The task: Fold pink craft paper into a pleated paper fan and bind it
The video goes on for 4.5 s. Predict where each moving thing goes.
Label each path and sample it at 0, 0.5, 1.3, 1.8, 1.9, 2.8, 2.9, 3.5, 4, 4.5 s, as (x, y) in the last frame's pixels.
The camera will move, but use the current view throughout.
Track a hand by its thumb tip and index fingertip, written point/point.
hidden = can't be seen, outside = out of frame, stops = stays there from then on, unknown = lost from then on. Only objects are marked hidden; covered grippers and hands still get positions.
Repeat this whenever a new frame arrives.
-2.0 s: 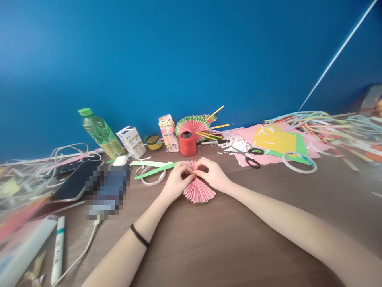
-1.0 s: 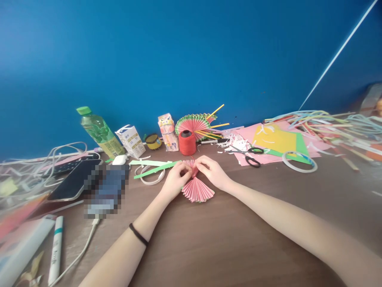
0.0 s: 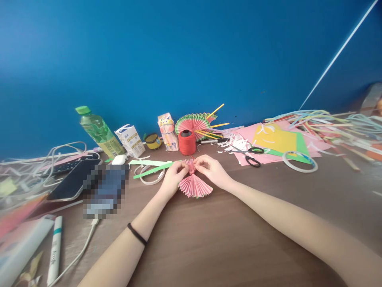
left hand: (189, 168)/(189, 172) (194, 173)/(194, 176) (195, 174)/(194, 178) (195, 174)/(194, 179) (195, 174)/(194, 178) (193, 172)/(193, 178) (193, 172)/(194, 179) (192, 172)/(191, 179) (194, 172)/(195, 179) (194, 172)/(196, 178)
right hand: (197, 167)/(198, 168) (194, 172)/(194, 174) (193, 174)/(193, 169) (194, 174)/(196, 170) (193, 174)/(196, 171) (194, 173)/(197, 174) stops

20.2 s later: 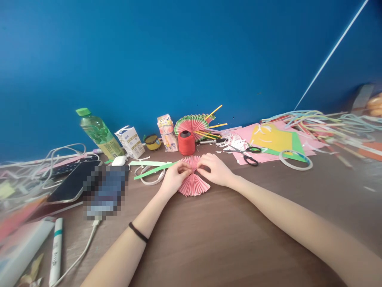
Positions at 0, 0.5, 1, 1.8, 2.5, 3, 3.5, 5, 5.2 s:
right hand: (199, 169)/(199, 171) (197, 169)/(196, 172) (199, 167)/(196, 171) (196, 171)/(196, 174) (193, 170)/(193, 175) (195, 170)/(195, 174) (194, 169)/(192, 172) (196, 166)/(196, 162) (195, 169)/(196, 170)

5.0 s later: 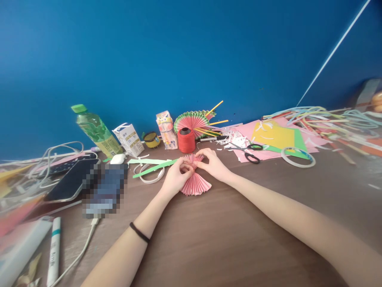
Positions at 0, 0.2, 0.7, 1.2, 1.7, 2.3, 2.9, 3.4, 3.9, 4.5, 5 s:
right hand: (196, 163)/(196, 159) (195, 167)/(196, 168) (194, 169)/(195, 171) (196, 167)/(196, 171) (195, 169)/(196, 173) (195, 171)/(197, 174) (195, 170)/(197, 175) (197, 169)/(196, 170) (196, 165)/(195, 166) stops

